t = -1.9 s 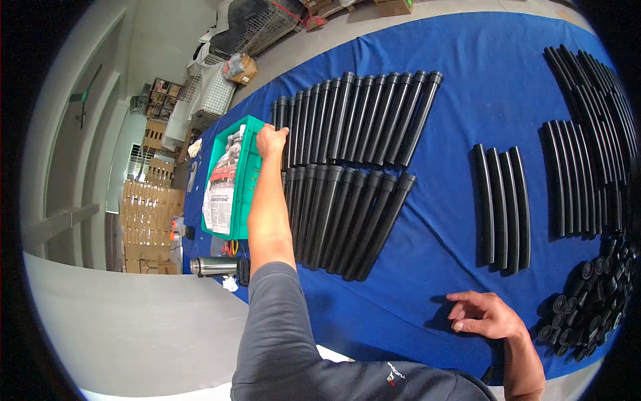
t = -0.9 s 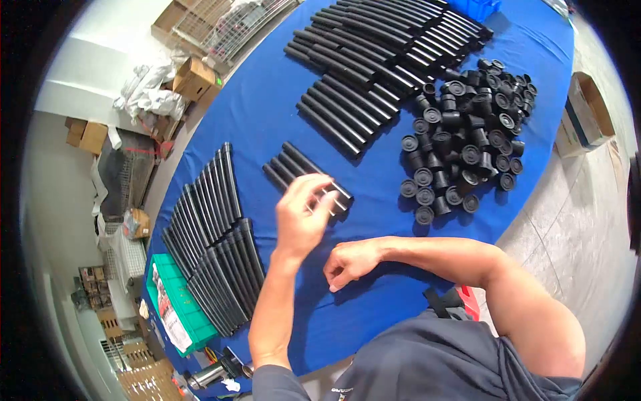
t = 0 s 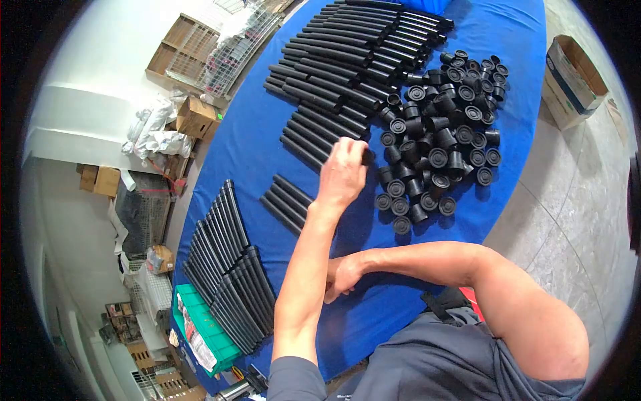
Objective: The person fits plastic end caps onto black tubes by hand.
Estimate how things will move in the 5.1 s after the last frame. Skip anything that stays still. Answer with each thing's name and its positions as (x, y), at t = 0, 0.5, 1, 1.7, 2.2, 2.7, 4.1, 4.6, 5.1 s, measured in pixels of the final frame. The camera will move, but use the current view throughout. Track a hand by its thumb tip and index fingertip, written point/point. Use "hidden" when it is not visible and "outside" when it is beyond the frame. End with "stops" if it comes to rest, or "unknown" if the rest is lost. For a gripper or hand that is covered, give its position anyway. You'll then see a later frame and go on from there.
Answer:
black plastic tube: (282, 218) (282, 218) (282, 218) (281, 238) (284, 308) (321, 312) (291, 328) (315, 318) (318, 317)
black plastic end cap: (367, 157) (333, 225) (353, 199) stops
left hand: (362, 165)/(363, 146) (336, 235)/(328, 216) (359, 214)/(335, 179) (284, 232)/(270, 227) (286, 303)/(282, 300) (325, 322)/(308, 317) (302, 330)/(299, 319) (318, 329)/(327, 331) (329, 330)/(319, 321)
right hand: (327, 303)/(333, 297) (350, 335)/(354, 326) (341, 330)/(347, 323) (339, 329)/(345, 323) (328, 320)/(301, 298) (333, 320)/(313, 313) (327, 323)/(301, 302) (329, 313)/(317, 310) (332, 316)/(311, 319)

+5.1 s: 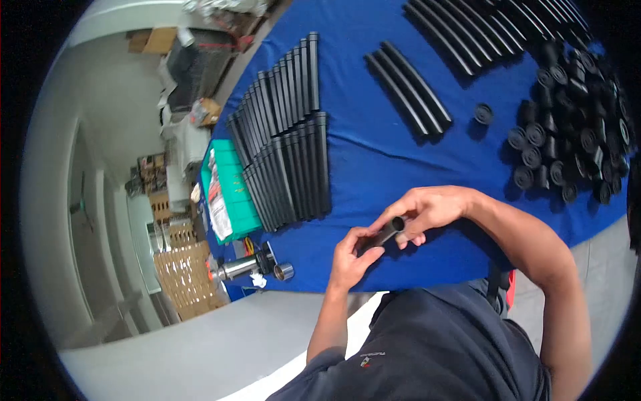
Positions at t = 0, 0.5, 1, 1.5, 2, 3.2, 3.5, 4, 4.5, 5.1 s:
black plastic tube: (382, 235) (388, 245) (391, 232) (348, 233) (342, 239) (333, 222) (332, 222) (338, 222) (350, 222) (357, 225)
black plastic end cap: (483, 113) (483, 113) (483, 113) hidden hidden (390, 196) (391, 197) (392, 197) (394, 196) (403, 201)
left hand: (381, 250)/(374, 234) (377, 254)/(382, 239) (374, 246)/(402, 230) (344, 235)/(354, 218) (353, 242)/(350, 226) (356, 217)/(336, 206) (357, 217)/(339, 208) (361, 214)/(346, 207) (361, 220)/(354, 206) (357, 231)/(359, 212)
right hand: (403, 243)/(373, 234) (405, 254)/(379, 245) (402, 226)/(394, 219) (467, 117)/(470, 109) (480, 120)/(479, 116) (386, 208)/(379, 197) (386, 210)/(379, 198) (388, 210)/(382, 196) (393, 209)/(389, 196) (391, 220)/(387, 206)

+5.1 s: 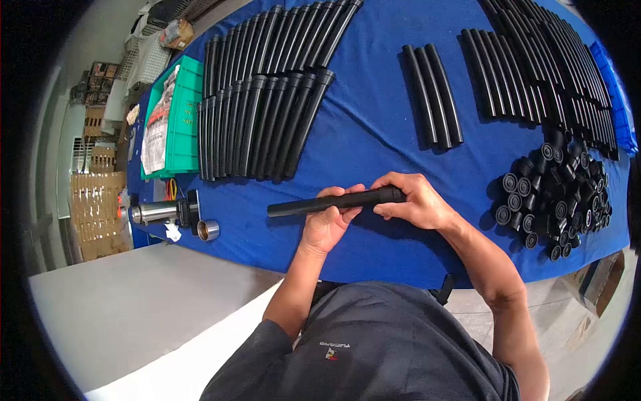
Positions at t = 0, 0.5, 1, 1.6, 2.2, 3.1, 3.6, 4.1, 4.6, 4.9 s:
black plastic end cap: (395, 194) (392, 195) (388, 201) (382, 207) (386, 207) hidden hidden (381, 213) (379, 209) (378, 206)
left hand: (332, 209)/(339, 189) (336, 210)/(340, 190) (323, 214)/(330, 192) (322, 214)/(325, 197) (322, 210)/(328, 197) (324, 207)/(328, 193) (326, 208)/(328, 193) (324, 210)/(327, 194) (325, 203)/(330, 189) (324, 204)/(331, 189)
right hand: (378, 210)/(375, 194) (382, 210)/(378, 189) (376, 218)/(373, 197) (373, 221)/(374, 201) (374, 222)/(369, 198) (373, 220)/(368, 199) (372, 221)/(368, 198) (375, 225)/(369, 203) (371, 222)/(365, 195) (371, 220)/(369, 195)

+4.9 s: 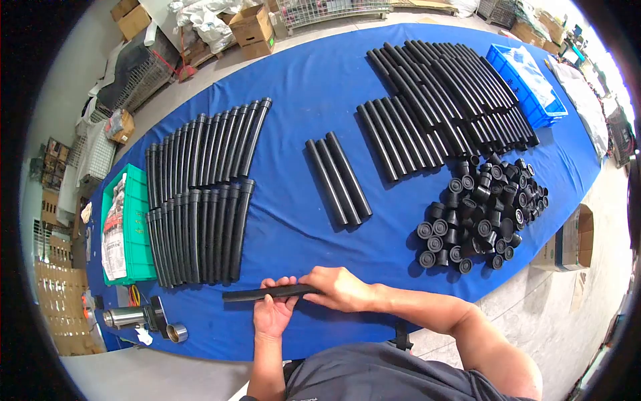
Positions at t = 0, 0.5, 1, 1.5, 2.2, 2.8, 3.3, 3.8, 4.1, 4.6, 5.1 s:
left hand: (268, 297)/(270, 284) (266, 297)/(269, 284) (267, 296)/(269, 284) (267, 298)/(269, 286) (265, 294)/(269, 280) (266, 293)/(269, 280) (266, 294)/(267, 282) (266, 292)/(269, 280) (267, 294)/(268, 281) (270, 296)/(269, 283) (295, 315)/(295, 308)

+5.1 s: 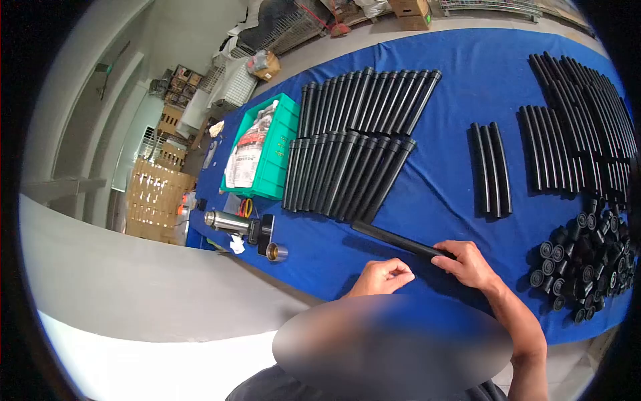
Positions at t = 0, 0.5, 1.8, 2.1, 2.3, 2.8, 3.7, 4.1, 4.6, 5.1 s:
black plastic tube: (402, 242) (387, 252) (285, 168) (288, 167) (287, 173) stops
black plastic end cap: (447, 256) (441, 254) (287, 141) stops
black plastic tube: (483, 168) (483, 168) (483, 168) (483, 168) (483, 168) (483, 168) (474, 173) (452, 191) (482, 198) (482, 198)
left hand: (409, 278)/(411, 272) (392, 261)/(396, 245) (287, 170)/(281, 169) (290, 170)/(282, 168) (292, 171)/(281, 166) (278, 160)/(276, 158) (474, 170)/(466, 148) (456, 187)/(454, 168) (515, 245)/(510, 227) (530, 287)/(532, 267)
right hand: (436, 260)/(436, 251) (439, 257)/(434, 242) (441, 250)/(438, 241) (441, 250)/(438, 242) (441, 251)/(438, 242) (440, 255)/(437, 247) (437, 274)/(440, 268) (436, 285)/(444, 281) (429, 300)/(436, 298) (439, 297)/(447, 296)

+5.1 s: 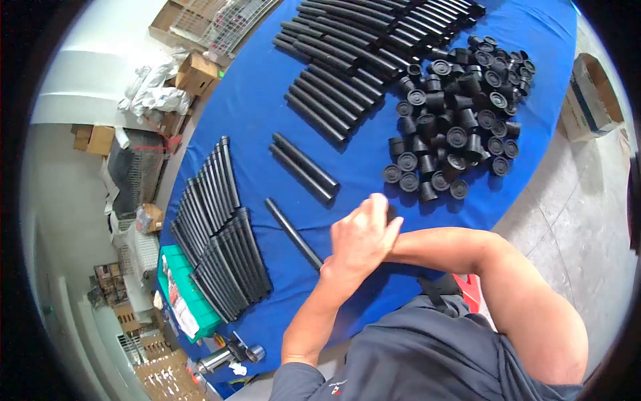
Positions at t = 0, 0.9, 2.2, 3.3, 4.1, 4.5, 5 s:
black plastic tube: (295, 236) (293, 234) (316, 285) (303, 295) (315, 293) (319, 298) (321, 298)
black plastic end cap: (389, 213) (297, 202) stops
left hand: (401, 220)/(381, 207) (305, 232)/(277, 228) (320, 297)/(308, 289) (294, 306)/(298, 291) (319, 306)/(315, 295) (311, 304)/(320, 293) (322, 309)/(316, 296)
right hand: (339, 299)/(353, 288) (333, 303)/(347, 291) (321, 295)/(301, 287) (325, 289)/(306, 281) (322, 294)/(302, 293) (328, 301)/(310, 299) (332, 300)/(310, 299)

